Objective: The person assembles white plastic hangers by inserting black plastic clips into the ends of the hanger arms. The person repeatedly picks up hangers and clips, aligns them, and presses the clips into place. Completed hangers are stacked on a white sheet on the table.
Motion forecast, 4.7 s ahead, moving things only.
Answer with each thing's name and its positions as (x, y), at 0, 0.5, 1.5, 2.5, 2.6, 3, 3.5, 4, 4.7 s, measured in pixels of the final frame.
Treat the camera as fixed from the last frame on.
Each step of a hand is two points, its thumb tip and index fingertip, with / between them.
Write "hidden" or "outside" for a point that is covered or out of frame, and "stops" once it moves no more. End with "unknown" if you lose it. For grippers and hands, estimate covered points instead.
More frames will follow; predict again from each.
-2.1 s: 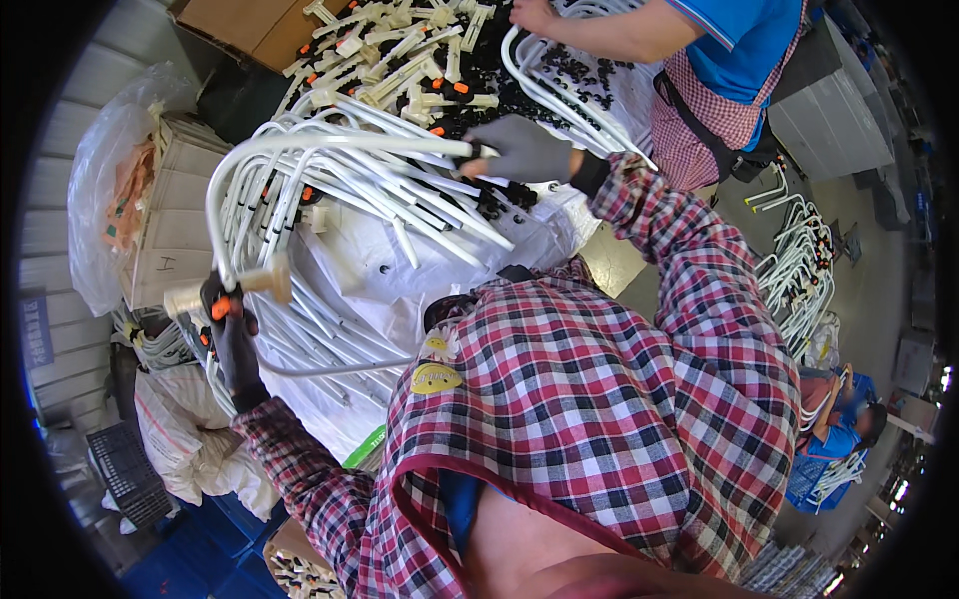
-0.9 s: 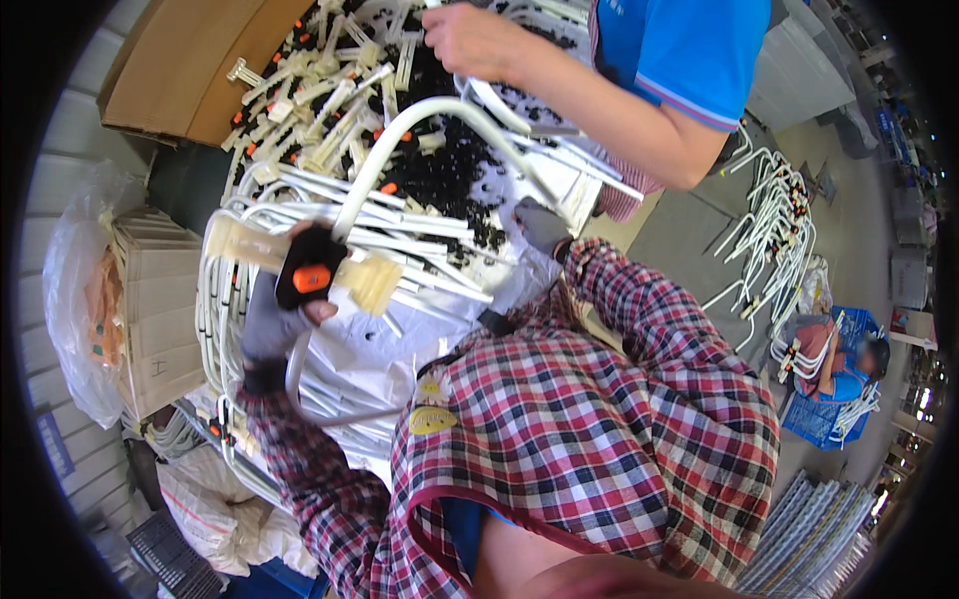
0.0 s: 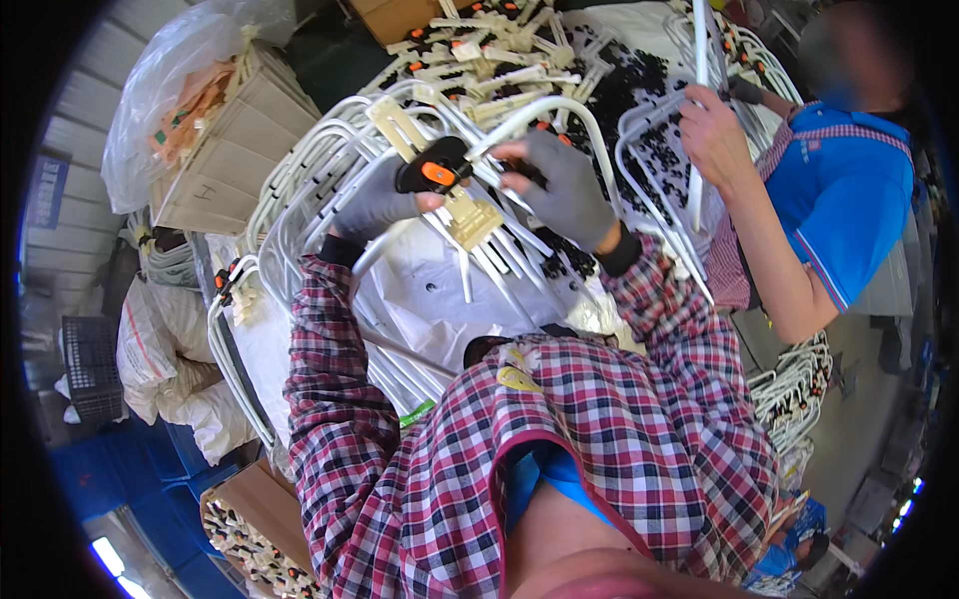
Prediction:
white U-shaped hanger tube with clamp: (436, 171) (438, 178) (458, 159) (243, 323) (243, 325) (245, 353) (217, 339) stops
pile of white U-shaped tubes: (337, 165) (337, 165) (337, 165) (337, 165) (337, 165) (337, 165) (368, 179) (345, 183) (355, 184)
left hand: (440, 202)/(456, 158) (427, 199)/(451, 158) (381, 299)/(342, 263) (332, 361)/(318, 356) (334, 362)/(327, 356) (341, 383)/(329, 383) (320, 365)/(295, 359) (274, 290)/(258, 292) (306, 261)/(289, 244)
right hand: (515, 185)/(504, 161) (479, 184)/(469, 158) (625, 238)/(624, 254) (507, 314)/(509, 306) (505, 301)/(508, 295) (514, 303)/(517, 297) (544, 260)/(552, 236) (479, 178)/(500, 167) (489, 187)/(505, 181)

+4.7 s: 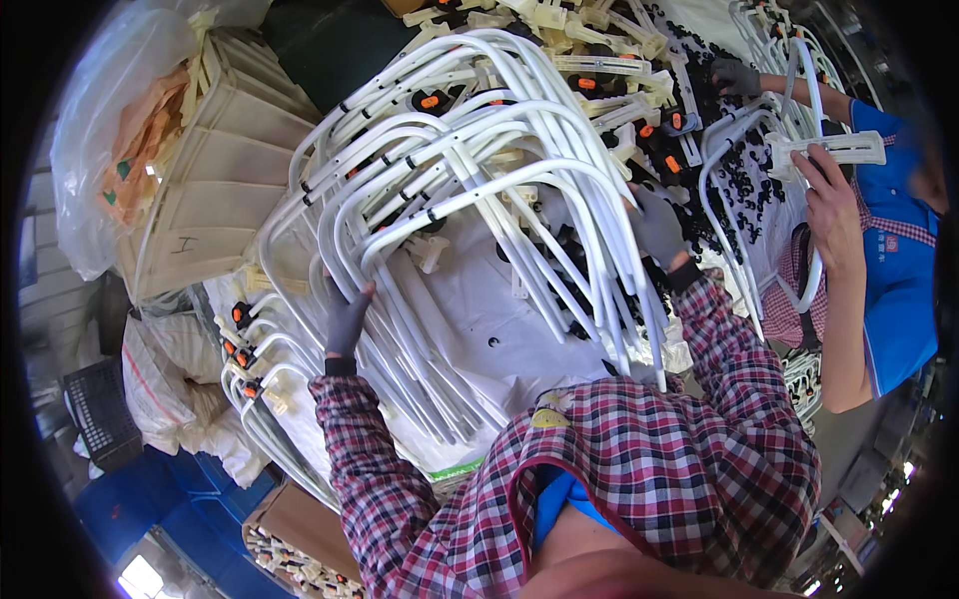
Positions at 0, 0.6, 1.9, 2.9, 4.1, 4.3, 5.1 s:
white U-shaped hanger tube: hidden (385, 191) (342, 339) (374, 373) (392, 313) (335, 342) (431, 403)
cream and black clamp with orange button: hidden hidden (749, 186) (749, 186) (693, 139) (712, 175) (724, 256)
pile of white U-shaped tubes: (397, 157) (404, 144) (592, 239) stops
left hand: (369, 284)/(334, 258) (390, 210)/(383, 199) (382, 422)/(385, 414) (355, 388)/(350, 373) (397, 350)/(392, 335) (361, 391)/(358, 378) (363, 390)/(357, 372)
right hand: (620, 201)/(625, 187) (615, 260)/(627, 233) (676, 180)/(671, 158) (675, 251)/(662, 248) (700, 155)/(695, 156) (726, 185)/(719, 179) (760, 253)/(733, 225)

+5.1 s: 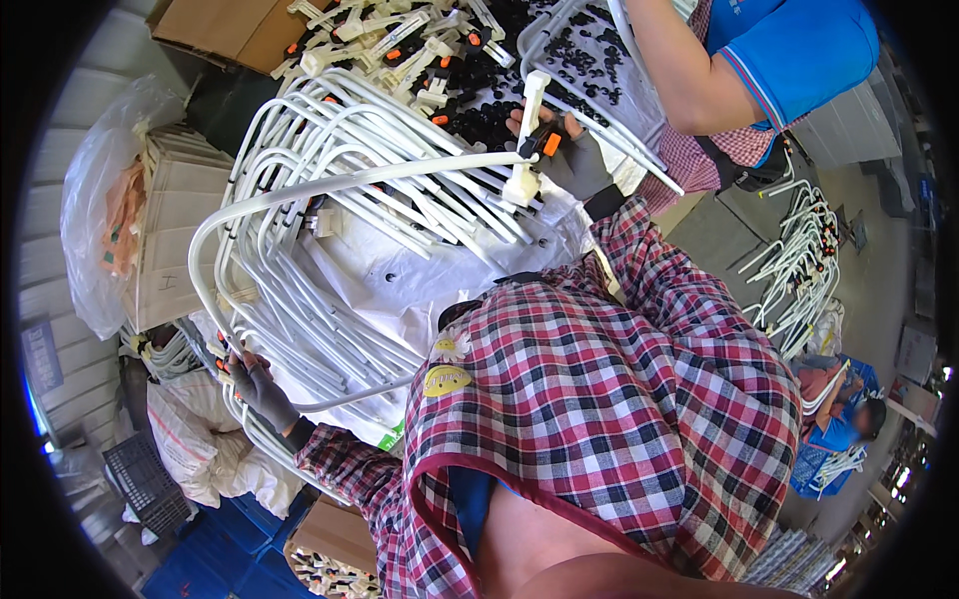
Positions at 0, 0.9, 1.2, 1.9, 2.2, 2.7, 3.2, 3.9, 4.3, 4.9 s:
white U-shaped hanger tube: (217, 322) (348, 176) (271, 262) (233, 320) (236, 311) (312, 210) (358, 154) (355, 153) (353, 156) (351, 146)
cream and black clamp with orange button: (539, 142) (352, 163) (268, 257) (233, 322) (233, 313) (303, 203) (362, 143) (343, 141) (337, 149) (342, 139)
left hand: (245, 357)/(243, 346) (360, 192)/(356, 172) (286, 257)/(274, 246) (245, 314)/(245, 314) (246, 305)/(244, 294) (322, 229)/(318, 160) (373, 171)/(369, 123) (348, 154)/(354, 129) (340, 170)/(357, 131) (339, 212)/(319, 160)
right hand: (573, 114)/(526, 106) (376, 92)/(344, 83) (504, 100)/(496, 96) (512, 155)/(510, 136) (515, 159)/(511, 151) (352, 145)/(360, 130) (523, 237)/(520, 234) (429, 128)/(416, 110) (387, 146)/(367, 123) (420, 91)/(419, 57)

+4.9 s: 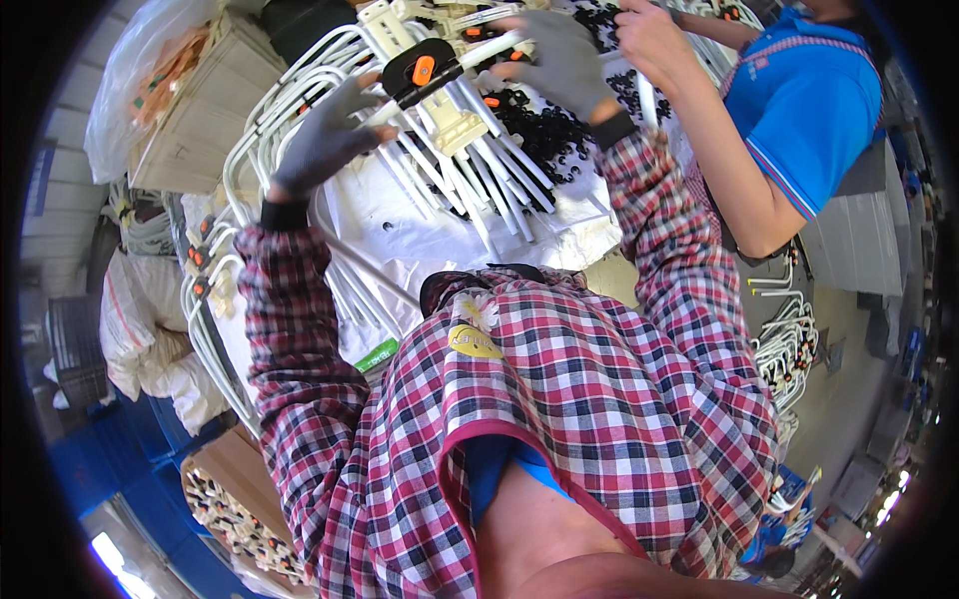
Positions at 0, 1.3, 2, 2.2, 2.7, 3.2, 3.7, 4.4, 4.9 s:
white U-shaped hanger tube: (426, 82) (192, 283) (209, 277) stops
cream and black clamp with orange button: (421, 72) (192, 283) (209, 277) stops
white U-shaped hanger tube: hidden hidden hidden hidden (300, 90) (316, 72) (239, 210) (225, 162) (356, 110)
left hand: (387, 140)/(386, 83) (290, 293)/(281, 283) (318, 240)/(302, 228) (326, 244)/(307, 232) (280, 170)/(243, 145) (294, 114)/(296, 113) (246, 249)/(254, 258) (232, 188)/(230, 187) (354, 150)/(333, 110)
right hand: (512, 63)/(524, 32) (516, 185)/(515, 176) (504, 193)/(516, 177) (506, 203)/(511, 196) (534, 174)/(529, 202) (598, 115)/(590, 141) (554, 103)/(566, 90) (562, 157)/(563, 159) (480, 58)/(498, 53)

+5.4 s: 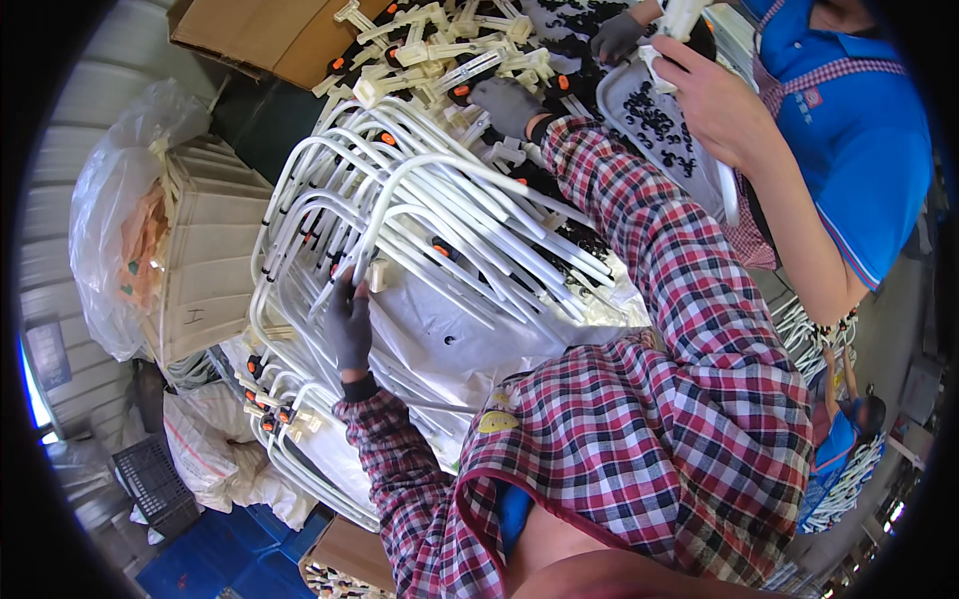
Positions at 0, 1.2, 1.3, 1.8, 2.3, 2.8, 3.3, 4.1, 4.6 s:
white U-shaped hanger tube: (360, 270) (277, 326) (302, 287) (372, 220) (321, 293) (280, 350) (273, 347) (270, 362) (347, 256)
cream and black clamp with orange button: (468, 91) (514, 186) (447, 155) (381, 199) (320, 291) (280, 353) (269, 350) (263, 359) (338, 250)
left hand: (361, 284)/(352, 269) (286, 337)/(268, 318) (303, 304)/(284, 278) (385, 246)/(343, 204) (337, 292)/(323, 280) (293, 351)/(292, 352) (283, 345)/(269, 331) (275, 355)/(276, 351) (352, 288)/(348, 234)
right hand: (484, 108)/(473, 103) (504, 200)/(497, 182) (448, 173)/(449, 153) (404, 212)/(348, 156) (532, 140)/(527, 133) (555, 178)/(544, 170) (551, 187)/(527, 174) (546, 202)/(530, 203) (381, 205)/(372, 185)

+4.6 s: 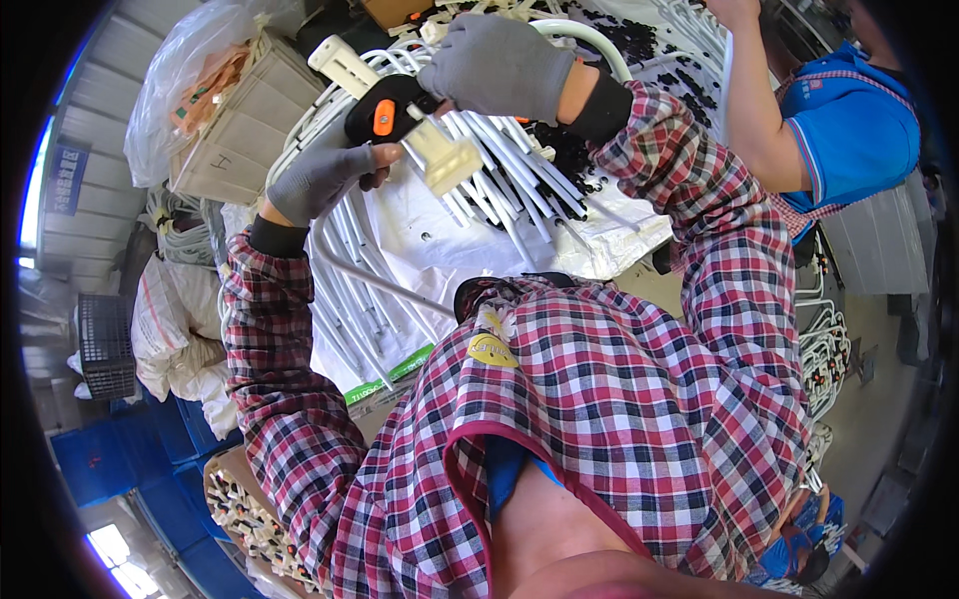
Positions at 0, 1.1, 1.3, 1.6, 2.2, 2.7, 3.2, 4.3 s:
white U-shaped hanger tube: (393, 123) (452, 86) (450, 91) (443, 90) (437, 97) (424, 90) hidden (236, 329)
cream and black clamp with orange button: (387, 114) (448, 80) (444, 78) (435, 80) (431, 87) (420, 82) hidden (235, 330)
left hand: (386, 153)/(402, 107) (444, 113)/(448, 76) (439, 111)/(457, 80) (433, 112)/(452, 79) (439, 127)/(446, 82) (378, 225)/(359, 192) (329, 254)/(261, 258) (337, 294)/(319, 292)
right hand: (450, 86)/(450, 64) (578, 161)/(582, 156) (524, 105)/(520, 88) (485, 91)/(475, 65) (476, 82)/(486, 62) (571, 84)/(574, 76) (462, 216)/(453, 210) (507, 218)/(520, 205)

